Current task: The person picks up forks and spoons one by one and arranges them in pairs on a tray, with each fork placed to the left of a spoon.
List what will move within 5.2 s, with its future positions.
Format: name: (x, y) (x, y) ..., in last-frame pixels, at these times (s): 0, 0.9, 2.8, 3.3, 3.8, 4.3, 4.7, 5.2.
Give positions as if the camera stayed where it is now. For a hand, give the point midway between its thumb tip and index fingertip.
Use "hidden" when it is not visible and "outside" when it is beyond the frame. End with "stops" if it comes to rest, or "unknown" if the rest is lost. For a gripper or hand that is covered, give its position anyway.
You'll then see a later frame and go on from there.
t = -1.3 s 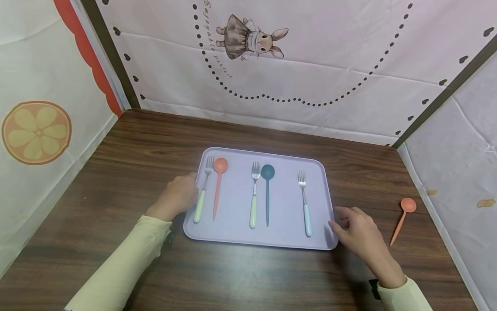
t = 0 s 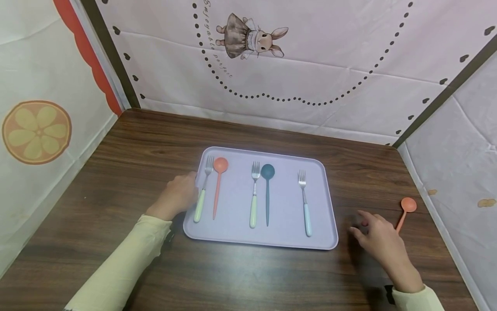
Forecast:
orange plastic spoon: (402, 219) (402, 219) (402, 218) (394, 216) (385, 214) (376, 212) (370, 211) (364, 208)
right hand: (342, 220) (360, 221) (389, 225) (382, 221) (374, 218) (365, 216) (360, 216) (353, 215)

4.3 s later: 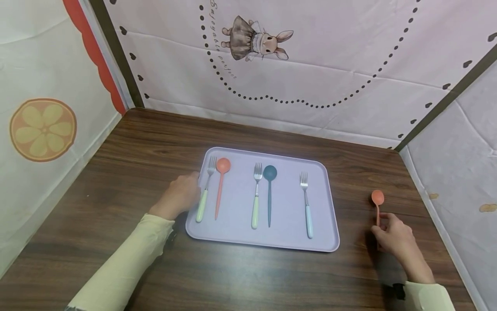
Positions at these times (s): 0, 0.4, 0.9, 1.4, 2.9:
orange plastic spoon: (378, 215) (372, 213) (366, 211) (360, 209) hidden
right hand: (367, 219) (361, 219) (355, 218) (349, 216) unknown

